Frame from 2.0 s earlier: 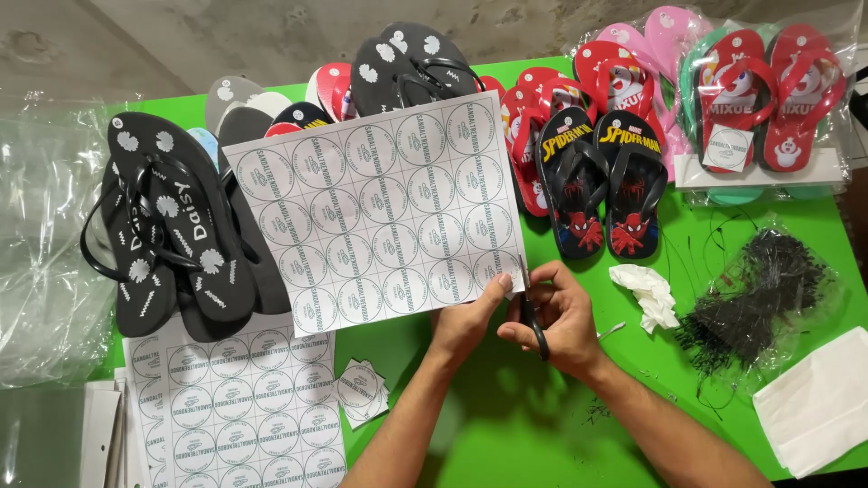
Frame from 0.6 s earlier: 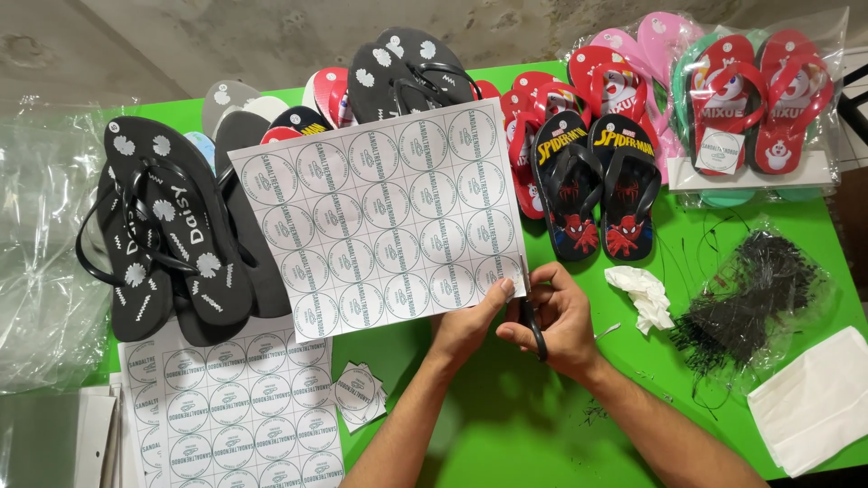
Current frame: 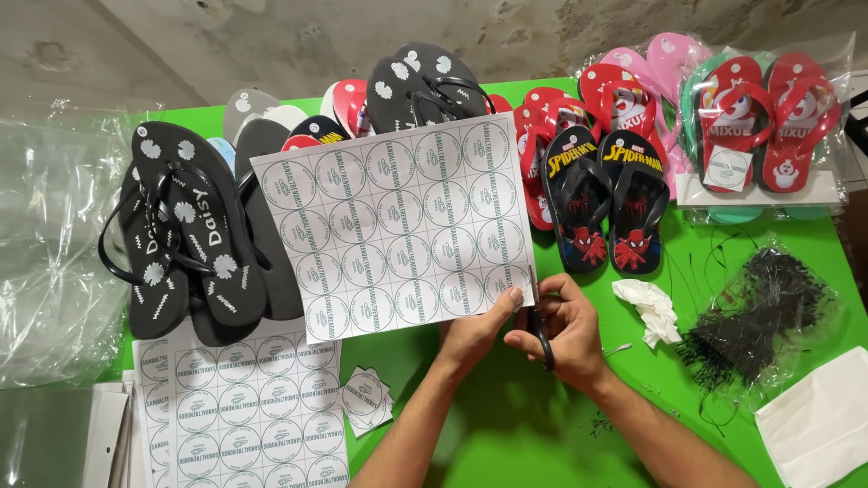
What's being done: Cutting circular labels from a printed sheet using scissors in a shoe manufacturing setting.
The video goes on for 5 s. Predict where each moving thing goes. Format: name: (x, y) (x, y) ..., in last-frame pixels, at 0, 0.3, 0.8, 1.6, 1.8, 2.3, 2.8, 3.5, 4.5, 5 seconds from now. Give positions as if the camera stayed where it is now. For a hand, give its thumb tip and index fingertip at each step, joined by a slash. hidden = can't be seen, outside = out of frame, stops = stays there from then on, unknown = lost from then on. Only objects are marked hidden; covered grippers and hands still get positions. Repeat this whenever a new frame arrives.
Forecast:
left hand: (521, 282)/(505, 260) (527, 288)/(508, 263) (525, 287)/(508, 262) (523, 289)/(513, 266) (527, 291)/(515, 267) (527, 290)/(515, 264) (528, 288)/(517, 270) stops
right hand: (509, 339)/(534, 298) (509, 339)/(534, 298) (508, 338)/(533, 297) (509, 337)/(534, 298) (510, 337)/(535, 298) (509, 337)/(532, 295) (505, 338)/(528, 279) stops

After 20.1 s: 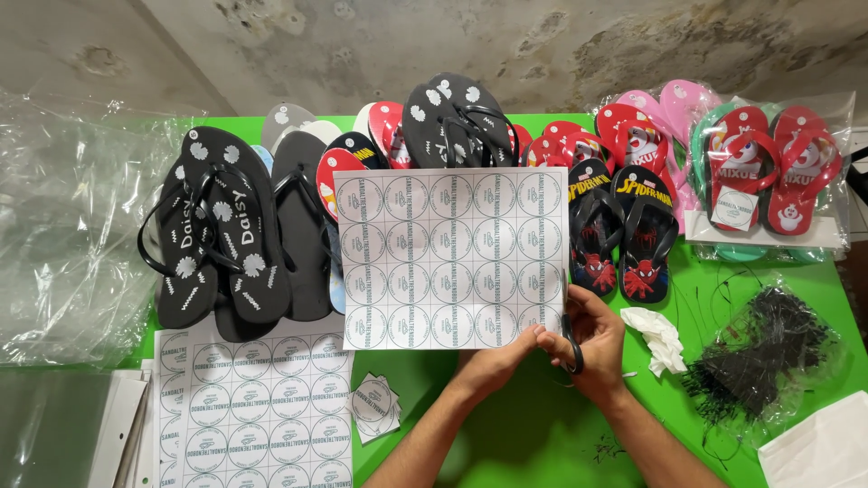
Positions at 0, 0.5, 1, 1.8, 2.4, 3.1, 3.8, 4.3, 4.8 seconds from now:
left hand: (538, 326)/(538, 301) (538, 328)/(542, 309) (540, 328)/(554, 316) (544, 329)/(563, 347) (544, 329)/(548, 305) (542, 328)/(542, 297) stops

